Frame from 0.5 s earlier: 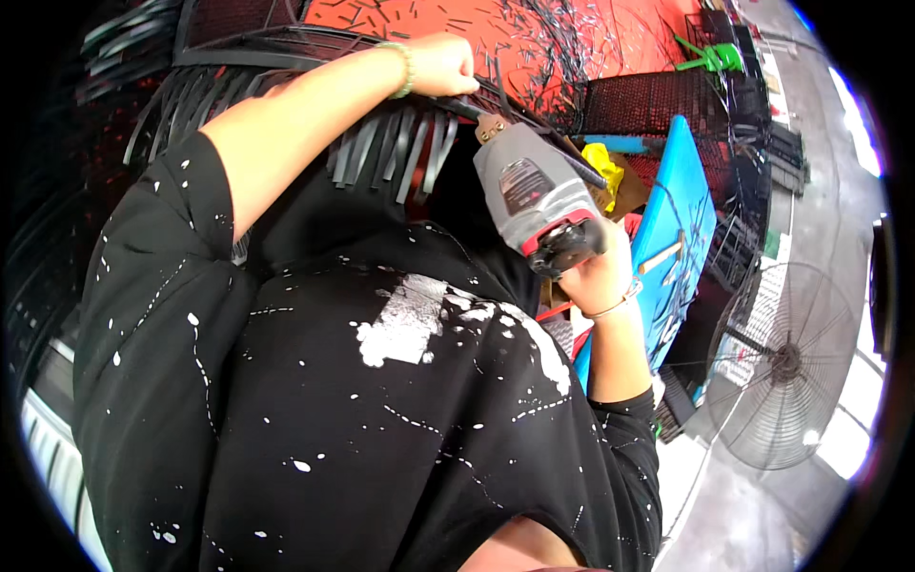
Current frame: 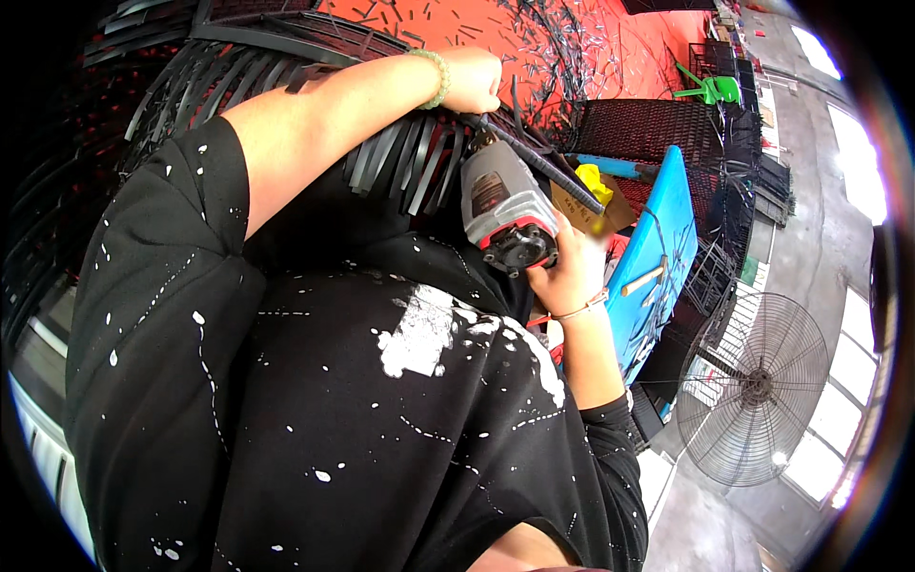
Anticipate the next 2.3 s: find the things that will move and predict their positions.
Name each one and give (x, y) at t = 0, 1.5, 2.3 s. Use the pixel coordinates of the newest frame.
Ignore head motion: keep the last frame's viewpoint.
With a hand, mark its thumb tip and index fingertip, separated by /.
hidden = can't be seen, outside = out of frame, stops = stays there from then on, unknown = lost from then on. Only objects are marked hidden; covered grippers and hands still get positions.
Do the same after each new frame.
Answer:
gray and red pneumatic staple gun: (505, 200) (612, 322) (617, 313)
left hand: (495, 104)/(464, 98) (497, 72)/(462, 103) (471, 64)/(446, 87)
right hand: (525, 256)/(542, 200) (624, 330)/(616, 319) (589, 358)/(592, 382)

